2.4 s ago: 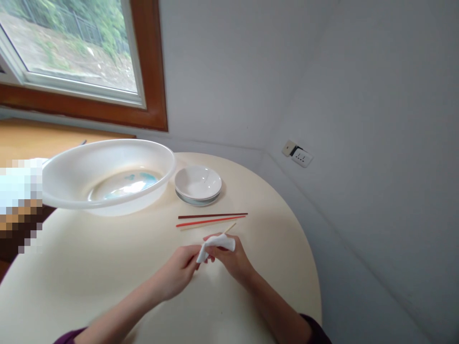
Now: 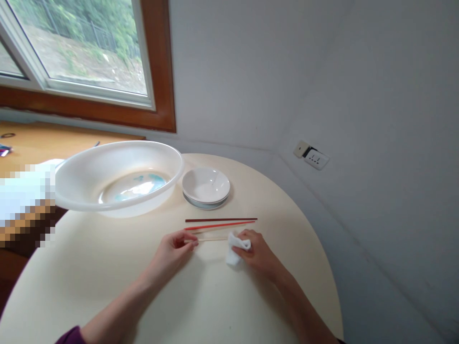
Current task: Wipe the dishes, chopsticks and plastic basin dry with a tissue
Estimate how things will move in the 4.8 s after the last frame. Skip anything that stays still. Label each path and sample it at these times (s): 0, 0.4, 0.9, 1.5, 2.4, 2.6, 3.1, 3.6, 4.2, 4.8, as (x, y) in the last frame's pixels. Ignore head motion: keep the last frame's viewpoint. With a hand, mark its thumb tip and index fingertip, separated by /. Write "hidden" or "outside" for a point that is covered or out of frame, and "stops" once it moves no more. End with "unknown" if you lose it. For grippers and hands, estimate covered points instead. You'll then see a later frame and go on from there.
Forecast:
white tissue: (237, 247) (242, 237) (247, 233) (253, 225) (259, 224) (259, 224) (259, 224) (259, 224) (292, 228) (288, 238)
pale wooden chopstick: (214, 240) (216, 236) (222, 230) (244, 257) stops
bunch of red, brown and pale chopsticks: (220, 223) (220, 223) (225, 224) (251, 250) stops
left hand: (199, 241)/(197, 245) (193, 239)/(197, 244) (199, 230)/(204, 221) (223, 258)/(231, 246) (207, 256)/(209, 263) (208, 257)/(211, 263) (208, 260)/(209, 269) stops
right hand: (235, 247)/(240, 248) (241, 235)/(241, 234) (246, 231)/(246, 228) (249, 225)/(250, 227) (256, 222)/(256, 224) (255, 223)/(256, 224) (256, 223)/(256, 224) (255, 223)/(256, 225) (283, 225)/(282, 226) (281, 235)/(283, 239)

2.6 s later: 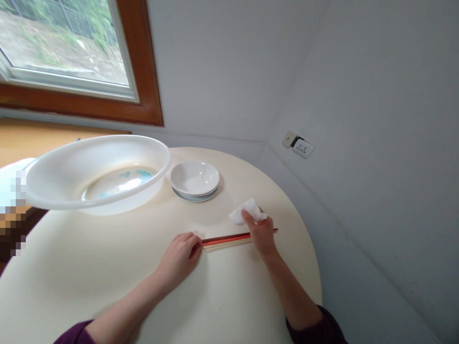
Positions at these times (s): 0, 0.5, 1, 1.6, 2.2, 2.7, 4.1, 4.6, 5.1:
white tissue: (246, 212) (246, 212) (246, 212) (276, 214) (274, 223) (273, 223) (293, 217) (288, 218) (291, 215)
right hand: (242, 211)/(244, 212) (243, 211)/(244, 213) (242, 211)/(244, 213) (269, 211)/(269, 213) (267, 221)/(269, 225) (266, 222)/(269, 226) (285, 215)/(285, 216) (281, 216)/(280, 218) (283, 211)/(283, 216)

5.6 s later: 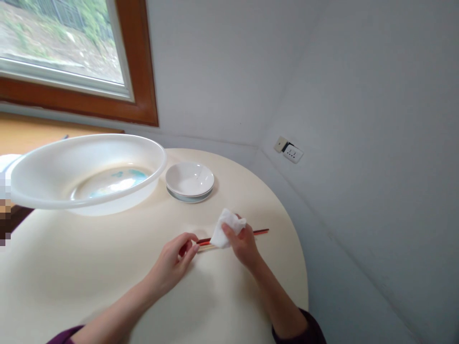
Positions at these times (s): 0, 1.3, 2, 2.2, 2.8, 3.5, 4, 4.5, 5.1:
white tissue: (227, 227) (222, 216) (233, 210) (232, 211) (232, 210) (236, 211) stops
left hand: (198, 244)/(198, 248) (187, 231)/(184, 244) (187, 229)/(182, 242) stops
right hand: (223, 224)/(225, 227) (230, 214)/(236, 217) (243, 208)/(239, 205) (238, 210)/(234, 206) (231, 215)/(235, 204) unknown

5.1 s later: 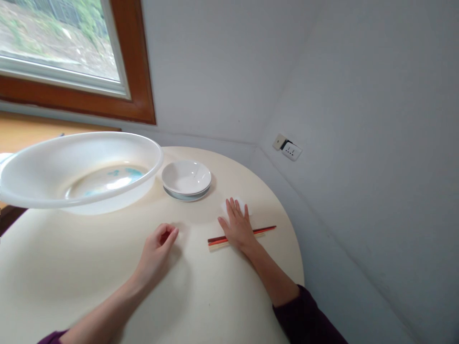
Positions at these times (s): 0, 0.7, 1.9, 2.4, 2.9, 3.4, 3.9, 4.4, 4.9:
white tissue: (235, 208) (234, 206) hidden (273, 267) stops
left hand: (180, 229)/(175, 239) (179, 229)/(176, 240) (138, 269)/(149, 245) outside/(130, 284) outside/(128, 287) (108, 342)/(130, 290) (110, 324)/(134, 289) (113, 304)/(127, 284) (160, 234)/(153, 249)
right hand: (220, 218)/(226, 201) (234, 213)/(233, 211) (246, 272)/(240, 244) (181, 335)/(173, 289) (179, 317)/(175, 282) (181, 307)/(176, 282) (179, 310)/(178, 285) unknown

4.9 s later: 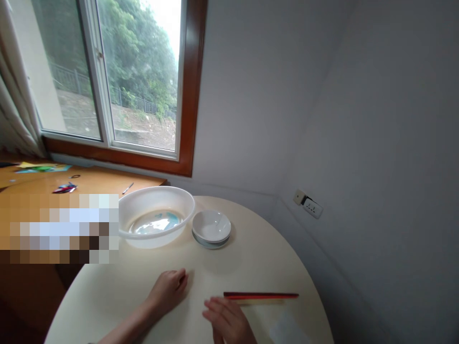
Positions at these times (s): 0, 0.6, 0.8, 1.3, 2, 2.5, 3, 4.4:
stacked white dishes: (212, 226) (210, 224) (210, 224) (210, 225) (214, 224) (236, 221) (252, 235) (252, 240)
left hand: (187, 274)/(181, 287) (188, 247)/(181, 259) stops

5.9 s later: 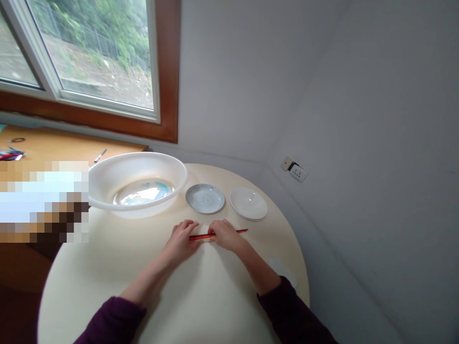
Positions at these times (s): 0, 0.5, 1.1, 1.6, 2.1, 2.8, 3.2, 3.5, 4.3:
bunch of red, brown and pale chopsticks: (215, 235) (216, 234) (216, 234) (216, 234) (216, 234) (219, 236) (228, 236) (227, 223) (208, 215)
left hand: (198, 239)/(200, 226) (196, 239)/(199, 237) (195, 239)/(199, 238) (194, 238)/(197, 239) (195, 236)/(197, 239) (196, 237)/(197, 242) (203, 239)/(198, 247) stops
right hand: (209, 238)/(208, 237) (210, 238)/(208, 236) (210, 240)/(208, 238) (209, 238)/(208, 237) (210, 238)/(208, 237) (211, 239)/(207, 239) (210, 239)/(207, 240) (209, 233)/(205, 232) (201, 221)/(197, 228)

